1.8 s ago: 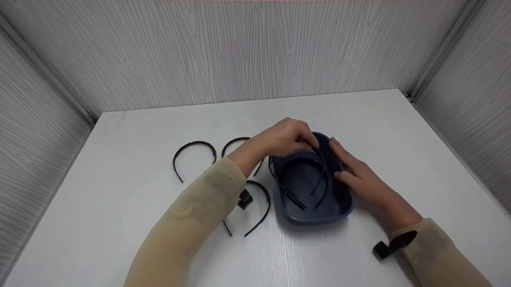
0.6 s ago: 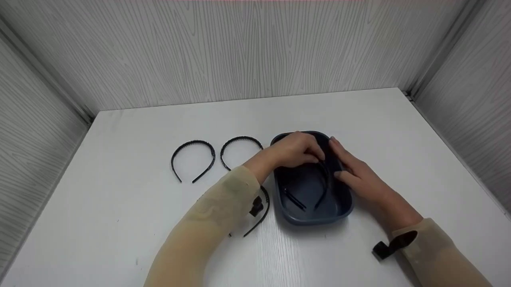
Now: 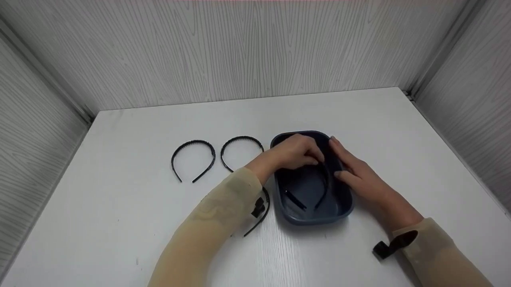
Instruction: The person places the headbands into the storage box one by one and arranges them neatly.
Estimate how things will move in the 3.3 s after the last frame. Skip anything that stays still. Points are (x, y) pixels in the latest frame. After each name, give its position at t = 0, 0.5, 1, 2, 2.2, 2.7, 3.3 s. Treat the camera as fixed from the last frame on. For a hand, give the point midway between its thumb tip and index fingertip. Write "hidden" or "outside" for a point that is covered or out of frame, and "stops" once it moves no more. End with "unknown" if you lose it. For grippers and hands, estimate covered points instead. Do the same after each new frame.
left hand: (317, 158) (318, 158) (317, 158) (318, 158) (318, 158) (319, 158) (309, 148)

